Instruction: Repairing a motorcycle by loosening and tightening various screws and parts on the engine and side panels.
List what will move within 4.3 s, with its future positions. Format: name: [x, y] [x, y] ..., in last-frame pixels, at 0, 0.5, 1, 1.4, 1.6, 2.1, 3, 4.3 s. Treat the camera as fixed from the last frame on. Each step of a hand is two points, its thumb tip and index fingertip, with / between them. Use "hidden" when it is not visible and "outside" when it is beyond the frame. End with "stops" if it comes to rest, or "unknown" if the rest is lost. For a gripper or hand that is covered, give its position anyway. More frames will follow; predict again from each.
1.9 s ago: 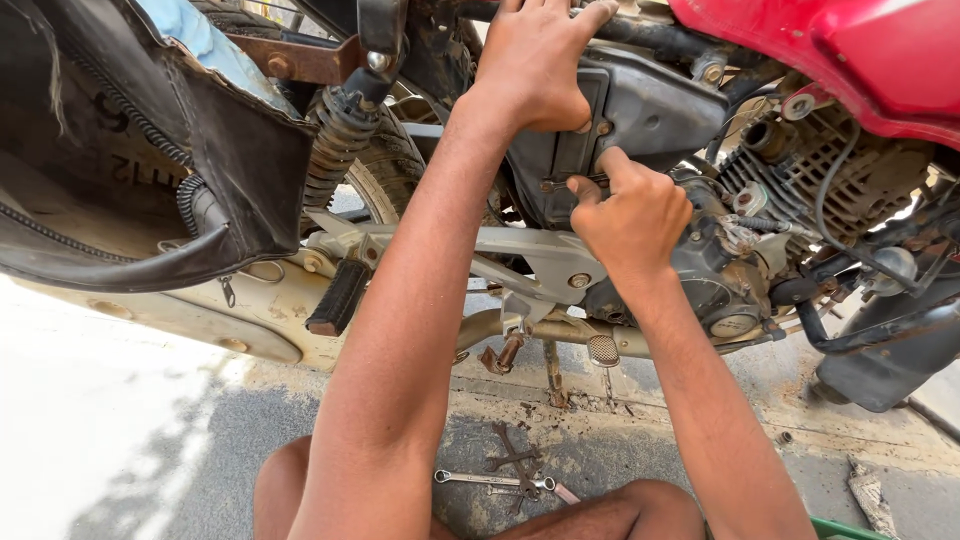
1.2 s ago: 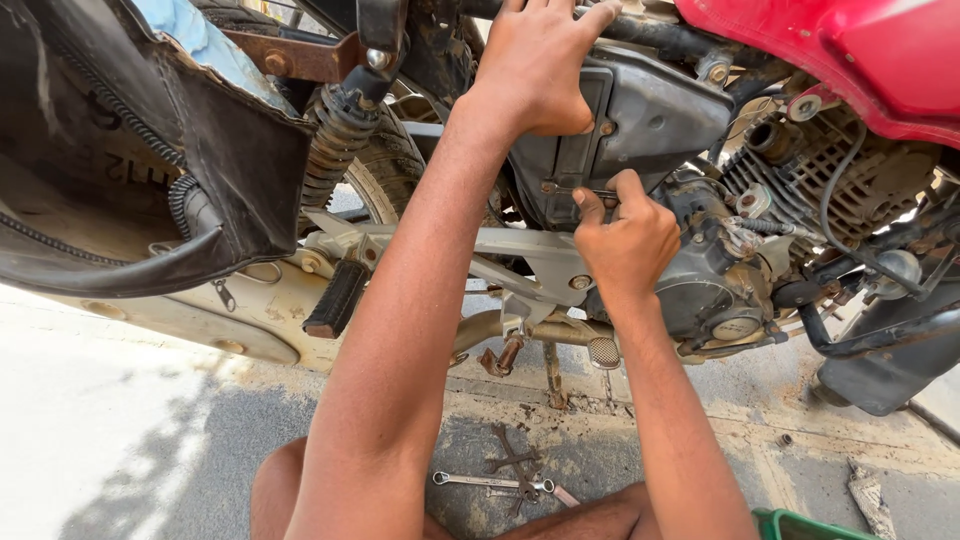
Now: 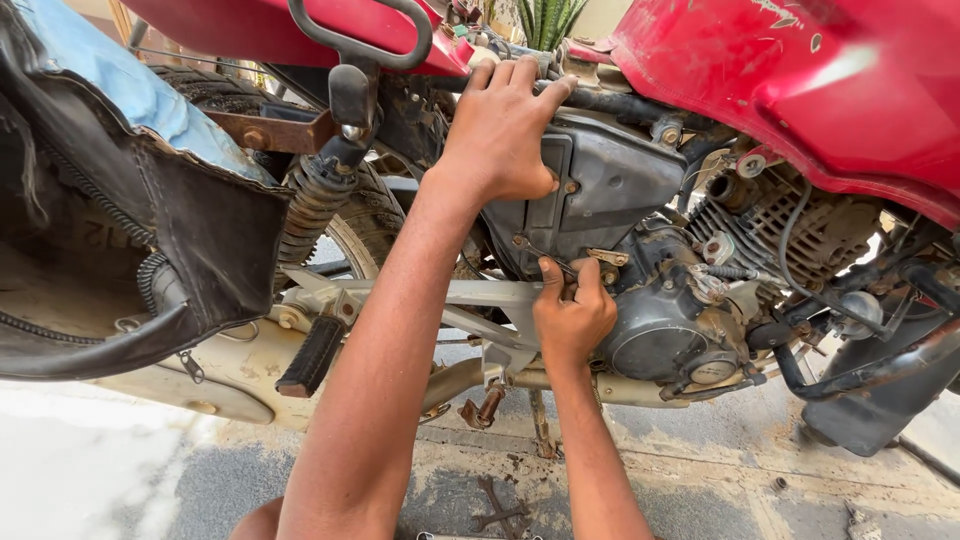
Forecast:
small dark metal wrench: [555, 261] [564, 256] [540, 258] [538, 263] [537, 262] [529, 266] stops
right hand: [542, 255]/[569, 280] [546, 247]/[576, 252] [542, 258]/[557, 264] [540, 259]/[554, 271] [538, 260]/[551, 274] [529, 263]/[539, 281] [527, 273]/[531, 290] [528, 272]/[531, 290]

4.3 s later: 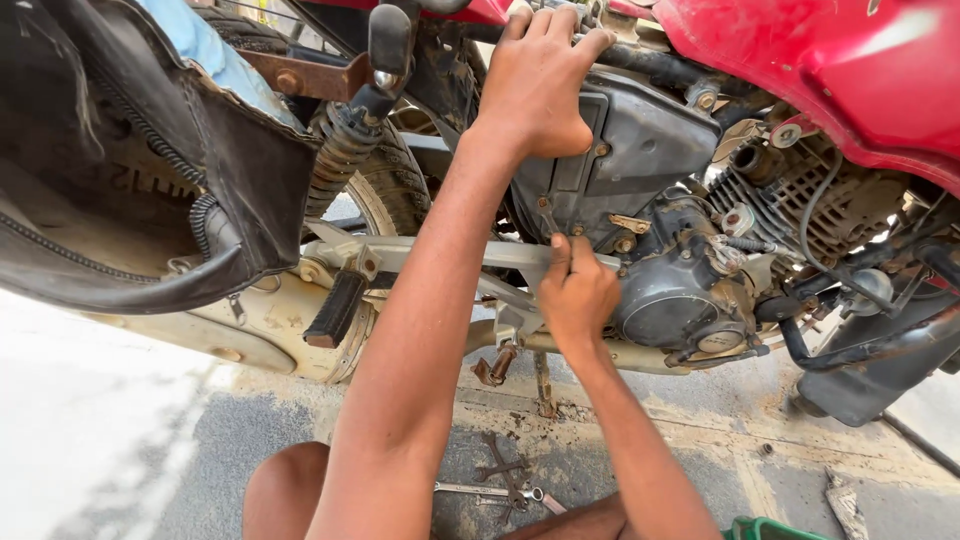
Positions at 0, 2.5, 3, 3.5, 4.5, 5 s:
small dark metal wrench: [555, 231] [568, 191] [569, 187] [575, 198] hidden hidden
right hand: [559, 237]/[560, 255] [582, 191]/[601, 186] [573, 181]/[593, 173] [573, 185]/[600, 186] [632, 224]/[643, 221] [627, 215]/[641, 207]

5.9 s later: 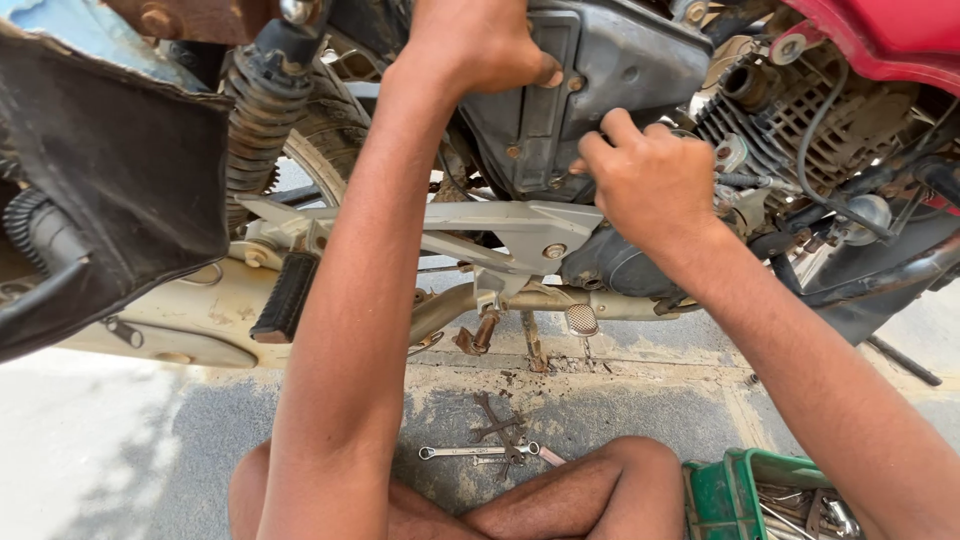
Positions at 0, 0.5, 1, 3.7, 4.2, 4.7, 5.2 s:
small dark metal wrench: [573, 174] [575, 173] [580, 171] [571, 177] [602, 89] [532, 136] [521, 137]
left hand: [552, 75]/[521, 17] [553, 80]/[513, 36] [560, 77]/[522, 43] [547, 80]/outside [536, 81]/outside [530, 69]/outside [547, 90]/outside
right hand: [579, 161]/[599, 159] [582, 165]/[602, 155] [603, 155]/[617, 147] [575, 176]/[600, 170] [587, 106]/[625, 107] [542, 124]/[514, 145] [541, 121]/[501, 135]

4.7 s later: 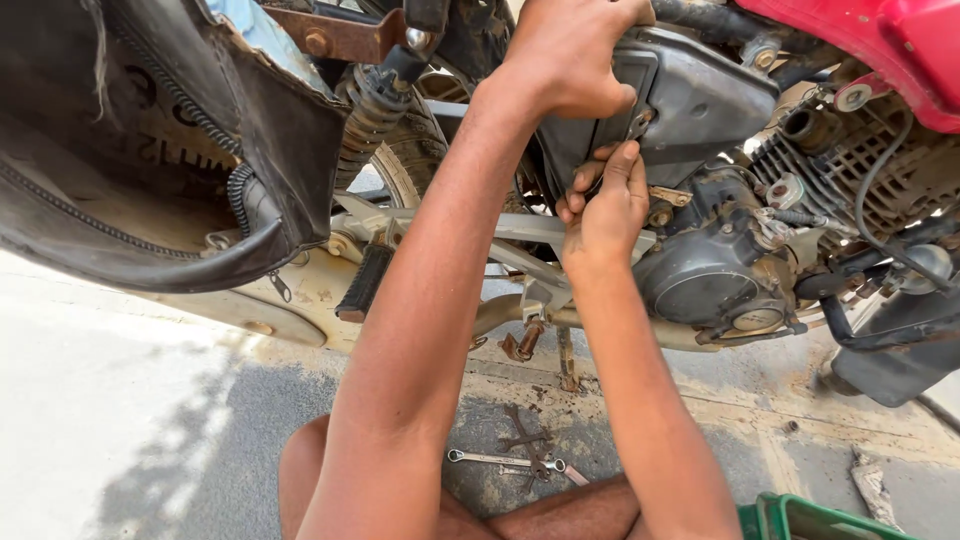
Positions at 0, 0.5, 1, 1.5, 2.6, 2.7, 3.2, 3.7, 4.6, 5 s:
small dark metal wrench: [618, 154] [604, 155] [611, 150] [612, 153] [594, 149] [587, 145] [583, 139] [590, 143] [603, 151] [606, 145]
left hand: [625, 93]/[644, 20] [637, 115]/[645, 22] [629, 118]/[651, 14] [630, 126]/[648, 14] [626, 129]/[643, 32] [624, 129]/[640, 31] [628, 124]/[653, 29] [645, 55]/[665, 28] [618, 145]/[660, 28] [633, 136]/[658, 27]
right hand: [630, 144]/[599, 162] [625, 142]/[585, 152] [635, 146]/[591, 159] [629, 155]/[599, 156] [585, 158]/[536, 176] [582, 155]/[532, 165] [594, 144]/[550, 158] [684, 57]/[669, 86] [588, 159]/[565, 198] [580, 155]/[555, 194]

